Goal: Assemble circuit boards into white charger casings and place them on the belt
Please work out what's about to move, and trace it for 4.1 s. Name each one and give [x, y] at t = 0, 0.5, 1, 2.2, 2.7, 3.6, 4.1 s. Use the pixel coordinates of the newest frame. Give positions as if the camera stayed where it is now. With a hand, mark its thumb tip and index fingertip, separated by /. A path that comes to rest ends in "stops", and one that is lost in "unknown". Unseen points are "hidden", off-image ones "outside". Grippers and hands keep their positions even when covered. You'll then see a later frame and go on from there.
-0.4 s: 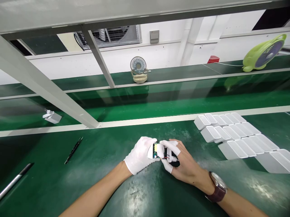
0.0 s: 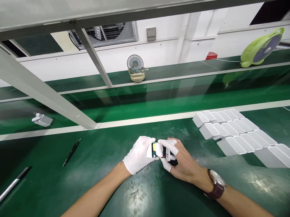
white charger casing with circuit board and plug: [158, 151] [158, 153] [150, 152] [143, 157] [144, 152] [148, 154] [147, 156]
left hand: [160, 158]/[155, 141] [161, 155]/[162, 143] [157, 161]/[154, 142] [145, 171]/[142, 146] [140, 160]/[141, 149] [148, 160]/[145, 144] [145, 156]/[146, 144]
right hand: [166, 157]/[159, 142] [163, 160]/[157, 145] [165, 156]/[156, 147] [152, 163]/[143, 156] [150, 159]/[143, 154] [151, 152]/[145, 149] [151, 152]/[144, 150]

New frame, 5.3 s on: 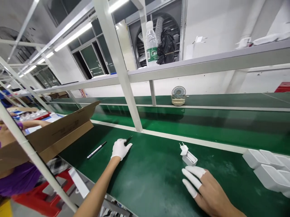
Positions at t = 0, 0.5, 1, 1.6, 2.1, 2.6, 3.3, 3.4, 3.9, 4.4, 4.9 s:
white charger casing with circuit board and plug: [189, 157] [189, 157] [189, 152] [173, 152] [173, 156] [174, 157] [179, 161] [179, 161] [180, 162] [181, 164] [182, 166]
black tweezers: [127, 142] [175, 163] [220, 148] [208, 159] [204, 171] [204, 171] [202, 177] stops
left hand: [131, 142]/[129, 140] [183, 166]/[182, 169] [198, 165]/[187, 143] [172, 141]/[174, 143] [171, 145]/[178, 151] [173, 146]/[180, 152] [179, 149]/[184, 154] [179, 149]/[184, 153] [180, 150]/[185, 155] [181, 153]/[185, 160] [183, 155]/[186, 161]
right hand: [189, 182]/[183, 170] [190, 178]/[186, 177] [218, 149]/[214, 146] [202, 159]/[200, 153] [194, 171]/[193, 166] [194, 170]/[191, 165] [196, 177]/[191, 170] [196, 177]/[191, 169] [195, 178]/[190, 168] [195, 182]/[189, 170] [193, 179]/[187, 169]

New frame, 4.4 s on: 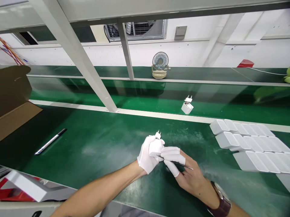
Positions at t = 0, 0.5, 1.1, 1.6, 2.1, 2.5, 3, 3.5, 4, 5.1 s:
white charger casing with circuit board and plug: [156, 146] [156, 149] [150, 141] [157, 144] [159, 142] [154, 140] [156, 142] [156, 144] [157, 147] [149, 140]
black tweezers: [175, 162] [175, 159] [183, 143] [184, 140] [183, 138] [180, 152] [177, 155] [178, 158] [176, 165] [184, 145]
left hand: [156, 136]/[161, 142] [159, 139]/[161, 144] [148, 129]/[154, 134] [161, 135]/[160, 135] [161, 134]/[160, 133] [154, 130]/[161, 134] [156, 131]/[162, 135] [157, 132]/[163, 138] [158, 139]/[161, 140] [147, 129]/[155, 134]
right hand: [169, 164]/[163, 157] [167, 163]/[162, 155] [176, 147]/[175, 141] [177, 142]/[175, 135] [179, 138]/[176, 131] [173, 157]/[173, 148] [172, 158]/[170, 150] [172, 161]/[168, 154] [171, 167]/[164, 161] [180, 146]/[177, 143]

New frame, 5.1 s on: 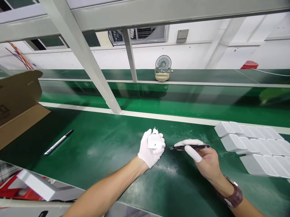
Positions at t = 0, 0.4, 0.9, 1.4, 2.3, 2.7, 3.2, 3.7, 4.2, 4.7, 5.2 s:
white charger casing with circuit board and plug: [155, 141] [160, 143] [165, 147] [166, 147] [164, 144] stops
black tweezers: [190, 147] [187, 147] [188, 146] [180, 154] [189, 153] [189, 149] [184, 145] [187, 154] hidden hidden hidden
left hand: [152, 130]/[160, 136] [157, 131]/[166, 137] [162, 133]/[171, 140] [166, 135]/[173, 140] [160, 133]/[168, 139] [159, 132]/[168, 137] [158, 131]/[168, 137] [159, 132]/[168, 137] [159, 131]/[169, 137] [160, 133]/[169, 138] [161, 133]/[169, 138]
right hand: [186, 148]/[183, 145] [182, 150]/[180, 141] [181, 149]/[180, 138] [175, 157]/[170, 148] [181, 154]/[179, 146] [183, 155]/[178, 144] [183, 151]/[182, 134] [178, 154]/[173, 144] [176, 158]/[169, 148] stops

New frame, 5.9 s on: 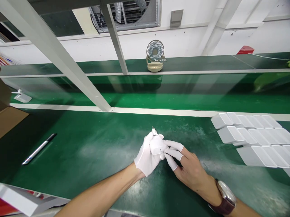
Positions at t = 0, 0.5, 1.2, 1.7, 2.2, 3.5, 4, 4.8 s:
black tweezers: hidden hidden [181, 148] [181, 136] [186, 136] stops
left hand: [154, 133]/[163, 137] [154, 134]/[161, 138] [151, 132]/[161, 137] [151, 131]/[160, 136] [151, 132]/[162, 137] [148, 132]/[160, 136] [149, 132]/[158, 136] [149, 132]/[157, 135]
right hand: [170, 156]/[163, 148] [168, 155]/[161, 148] [175, 145]/[170, 138] [173, 145]/[170, 138] [167, 152]/[164, 143] [166, 155]/[159, 151] [164, 156]/[157, 152] [162, 153]/[157, 150]

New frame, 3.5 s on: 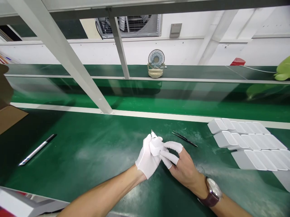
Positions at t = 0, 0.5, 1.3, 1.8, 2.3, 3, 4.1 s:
white charger casing with circuit board and plug: [156, 146] [155, 145] [154, 145] [155, 145] [154, 145] [157, 147] [148, 139]
left hand: [150, 134]/[161, 139] [150, 135]/[158, 139] [150, 134]/[158, 138] [150, 134]/[160, 139] [150, 134]/[158, 138] [153, 133]/[161, 137] [144, 130]/[153, 132]
right hand: [166, 157]/[160, 153] [165, 158]/[158, 153] [162, 155]/[158, 152] [163, 157]/[158, 152] [162, 156]/[157, 152] [171, 147]/[167, 141] [169, 156]/[164, 149]

